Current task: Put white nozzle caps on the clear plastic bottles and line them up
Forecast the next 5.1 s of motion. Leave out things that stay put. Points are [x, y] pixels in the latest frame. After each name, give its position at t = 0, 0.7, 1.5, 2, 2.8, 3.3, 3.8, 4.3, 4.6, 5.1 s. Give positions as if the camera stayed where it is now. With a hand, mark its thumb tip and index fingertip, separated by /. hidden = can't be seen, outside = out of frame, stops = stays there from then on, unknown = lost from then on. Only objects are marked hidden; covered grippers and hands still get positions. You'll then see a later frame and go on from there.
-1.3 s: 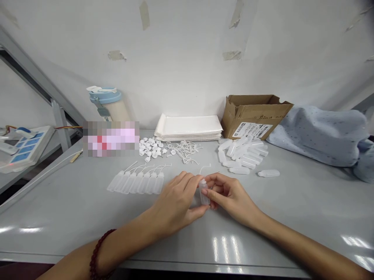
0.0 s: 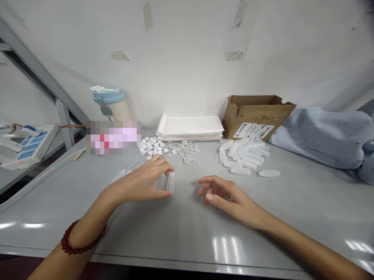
left hand: [171, 192]/[173, 177] [168, 191]/[172, 177] [167, 192]/[171, 174] [168, 194]/[173, 177] [171, 194]/[175, 176] [165, 192]/[175, 178] [168, 193]/[175, 179] [166, 193]/[176, 179] [170, 195]/[176, 179] [177, 169]/[182, 165]
right hand: [205, 195]/[196, 185] [203, 197]/[195, 186] [202, 198]/[195, 186] [203, 198]/[194, 187] [203, 198]/[194, 188] [203, 199]/[194, 188] [202, 199]/[194, 188] [202, 199]/[194, 188] [202, 198]/[194, 188] [213, 181]/[209, 172]

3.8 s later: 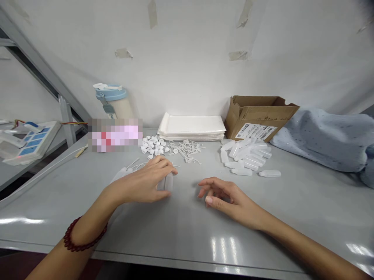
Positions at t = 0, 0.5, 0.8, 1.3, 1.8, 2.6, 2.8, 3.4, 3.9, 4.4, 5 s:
clear plastic bottle: [242, 172] [242, 172] [242, 172] [242, 172] [242, 172] [242, 172] [242, 173] [240, 171] [213, 186] stops
white nozzle cap: hidden hidden hidden hidden hidden hidden hidden [180, 151] [194, 169] [207, 178] [207, 177]
left hand: [169, 192]/[177, 178] [167, 192]/[177, 178] [171, 194]/[177, 178] [178, 168]/[183, 165] [186, 176]/[191, 169] [190, 167]/[193, 156] [183, 156]/[187, 143] [181, 153]/[184, 149] [194, 171]/[197, 171] [197, 184]/[210, 187] [200, 183]/[209, 176]
right hand: [204, 199]/[196, 188] [203, 199]/[196, 188] [203, 197]/[196, 188] [215, 181]/[210, 172] [245, 174]/[233, 164] [244, 173]/[232, 166] [247, 173]/[235, 169] [231, 171]/[226, 166] [211, 188]/[208, 178] [211, 190]/[206, 176] [212, 188]/[209, 178]

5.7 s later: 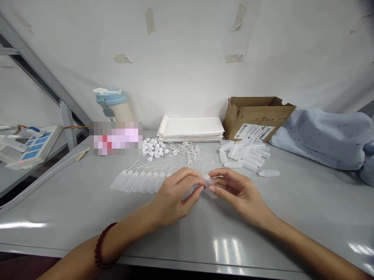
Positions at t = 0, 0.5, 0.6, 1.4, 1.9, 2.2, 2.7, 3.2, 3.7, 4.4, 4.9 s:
clear plastic bottle: [210, 188] [210, 188] [210, 188] [210, 189] [208, 191] [198, 181] [178, 183] [175, 185] [175, 182] [175, 184] [175, 185]
white nozzle cap: [206, 178] [207, 179] [206, 179] [206, 178] [204, 180] [195, 168] [179, 172] [179, 174] [177, 171] [177, 174] [177, 175]
left hand: [200, 188]/[207, 188] [199, 188]/[208, 185] [198, 185]/[205, 181] [205, 192]/[206, 180] [210, 199]/[209, 181] [198, 188]/[198, 170] [179, 193]/[180, 176] [174, 195]/[181, 179] [177, 192]/[180, 175] [178, 195]/[183, 178] [180, 194]/[184, 179]
right hand: [210, 188]/[209, 179] [210, 189]/[209, 179] [211, 189]/[208, 179] [208, 185]/[207, 178] [206, 184]/[206, 182] [208, 184]/[207, 180] [205, 189]/[199, 180] [197, 168]/[185, 171] [199, 164]/[193, 159] [200, 164]/[195, 160] [200, 163]/[193, 155]

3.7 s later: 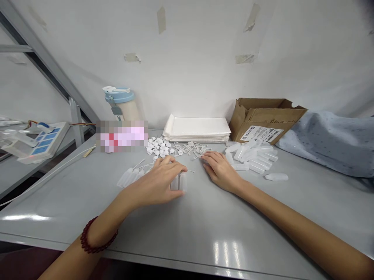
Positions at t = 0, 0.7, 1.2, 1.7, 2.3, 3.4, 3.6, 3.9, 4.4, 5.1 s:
clear plastic bottle: [240, 166] [240, 166] [240, 166] [240, 166] [240, 166] [240, 166] [240, 166] [240, 166] [240, 166] [235, 172]
white nozzle cap: hidden hidden hidden hidden [202, 158] [225, 143] [215, 149] [211, 156] [216, 167] [198, 171]
left hand: [183, 192]/[187, 175] [185, 195]/[189, 178] [187, 195]/[190, 180] [194, 184]/[191, 171] [190, 170]/[193, 165] [181, 160]/[185, 164] [179, 157]/[185, 160] [142, 136]/[136, 135] [195, 167]/[199, 168] [197, 174]/[198, 177]
right hand: [205, 164]/[199, 160] [206, 165]/[201, 161] [206, 164]/[199, 155] [211, 160]/[206, 143] [209, 166]/[199, 158] [229, 146]/[220, 138] [224, 151]/[212, 149] [218, 159]/[208, 159] [236, 164]/[213, 163] [239, 165]/[232, 158]

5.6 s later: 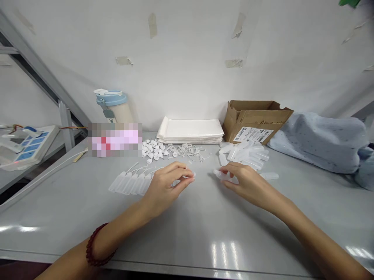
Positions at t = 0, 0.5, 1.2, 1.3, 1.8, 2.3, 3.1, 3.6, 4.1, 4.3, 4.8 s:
clear plastic bottle: [226, 177] [207, 186] [206, 184] [206, 184] [203, 189] [198, 192] [184, 186] stops
white nozzle cap: [193, 175] [200, 182] [201, 176] [202, 176] [202, 178] [197, 180] [184, 176] stops
left hand: [191, 177]/[194, 180] [195, 183]/[200, 184] [191, 181]/[202, 180] [190, 180]/[200, 180] [204, 201]/[205, 182] [198, 198]/[198, 181] [186, 199]/[186, 178] [186, 198]/[187, 179] [185, 200]/[186, 179] [186, 201]/[187, 178] [190, 201]/[189, 180]
right hand: [223, 180]/[218, 175] [208, 190]/[200, 183] [208, 188]/[200, 173] [208, 187]/[201, 174] [203, 190]/[201, 180] [197, 195]/[196, 183] [204, 187]/[203, 178] stops

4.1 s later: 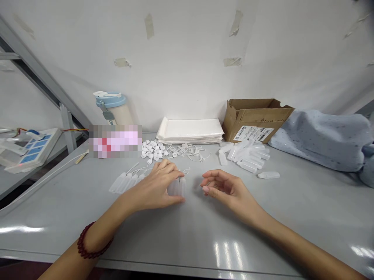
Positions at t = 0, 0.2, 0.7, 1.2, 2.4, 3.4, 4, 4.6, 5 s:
clear plastic bottle: [223, 159] [223, 159] [223, 159] [223, 159] [223, 159] [223, 159] [231, 161] [234, 160] [232, 163]
white nozzle cap: hidden hidden hidden hidden hidden hidden hidden [167, 154] [174, 162]
left hand: [184, 200]/[186, 180] [185, 201]/[187, 178] [189, 201]/[189, 181] [185, 177]/[185, 170] [171, 163]/[174, 145] [151, 150]/[124, 121] [171, 157]/[163, 134] [168, 156]/[173, 149] [172, 166]/[179, 170]
right hand: [203, 186]/[202, 179] [204, 186]/[203, 179] [203, 186]/[202, 179] [205, 184]/[204, 178] [245, 158]/[228, 153] [238, 160]/[223, 156] [236, 157]/[226, 152] [228, 159]/[223, 160] [225, 164]/[220, 166]

